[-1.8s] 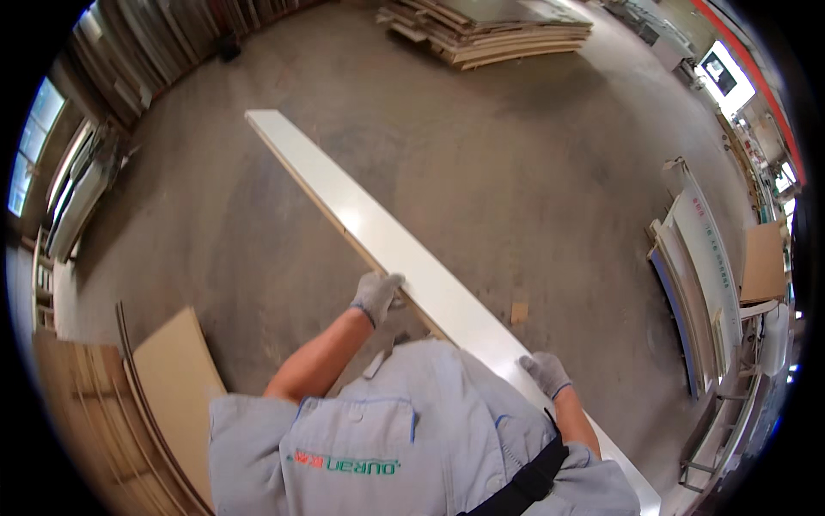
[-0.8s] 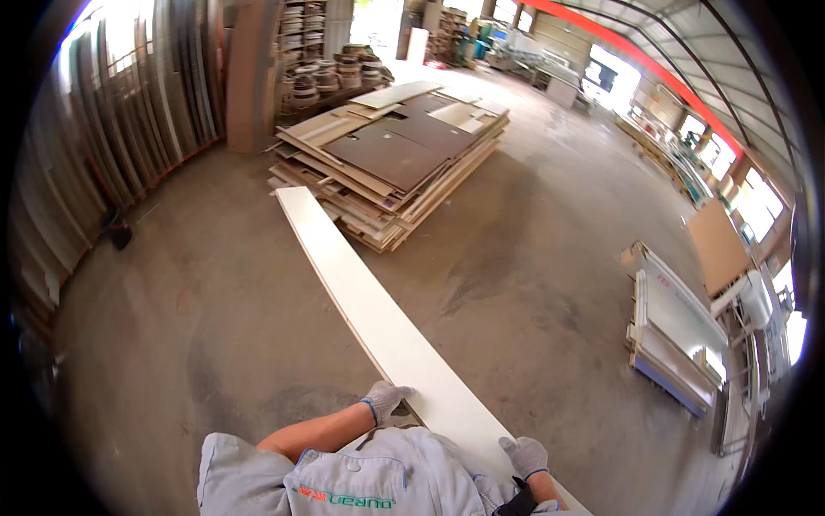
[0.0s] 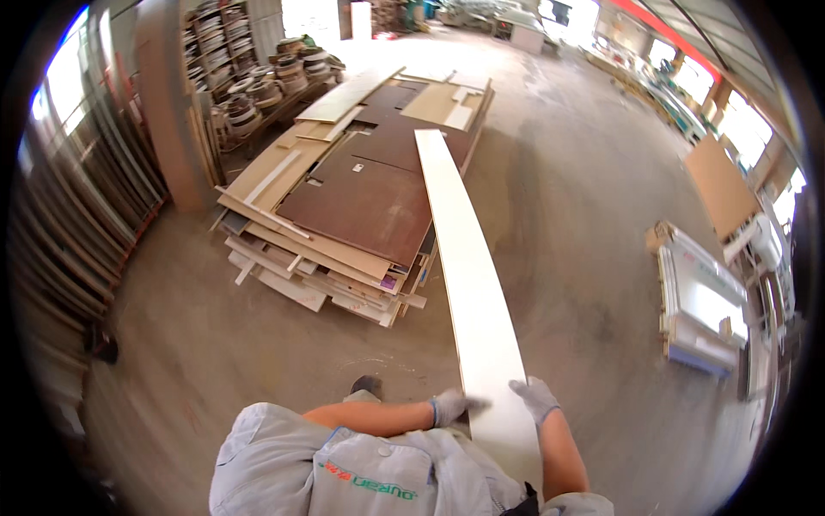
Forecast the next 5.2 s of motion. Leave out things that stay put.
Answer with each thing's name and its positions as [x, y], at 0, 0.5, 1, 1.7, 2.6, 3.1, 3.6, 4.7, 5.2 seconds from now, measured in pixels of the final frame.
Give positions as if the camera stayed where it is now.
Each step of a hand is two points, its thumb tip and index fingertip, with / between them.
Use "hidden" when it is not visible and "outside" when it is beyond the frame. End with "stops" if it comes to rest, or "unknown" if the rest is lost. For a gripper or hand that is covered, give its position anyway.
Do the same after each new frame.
long white board: [483, 322] [431, 330] [394, 325] [386, 254] [444, 171] [418, 179] stops
left hand: [488, 400]/[489, 399] [394, 354]/[400, 357] [335, 387]/[347, 394] [334, 293]/[344, 301] [400, 196]/[399, 203] [317, 318]/[313, 319] [432, 275]/[429, 277] [483, 168]/[478, 172] [484, 113]/[482, 115]
right hand: [512, 384]/[512, 386] [411, 452]/[414, 458] outside [346, 360]/[351, 373] [417, 223]/[408, 230] [446, 400]/[444, 404] [537, 261]/[538, 268] [579, 130]/[581, 135] [558, 152]/[558, 156]

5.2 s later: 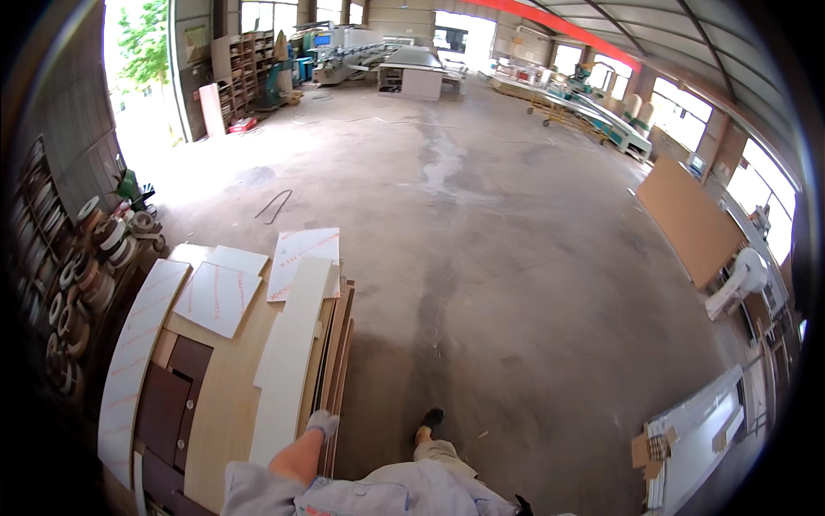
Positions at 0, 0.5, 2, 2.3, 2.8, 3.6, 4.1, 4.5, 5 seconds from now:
long white board: [284, 393] [290, 336] [292, 353] [292, 353] [292, 353] [308, 368] [317, 354] [312, 344] [308, 336]
white panel with orange lettering: [304, 255] [304, 255] [314, 263] [318, 277] [325, 258] [322, 229] stops
left hand: [334, 422]/[332, 422] [341, 296]/[337, 301] [337, 273]/[331, 273] [321, 312]/[310, 299] [325, 309]/[317, 301] [318, 324]/[299, 331] [325, 313]/[307, 324] [313, 296]/[308, 314] [311, 300]/[303, 302]
right hand: [499, 494]/[498, 495] [523, 327]/[522, 331] [451, 354]/[450, 359] [445, 445]/[446, 455] [399, 482]/[401, 485] [428, 372]/[426, 379] [439, 373]/[438, 380] [431, 346]/[432, 360] [428, 380]/[424, 385]

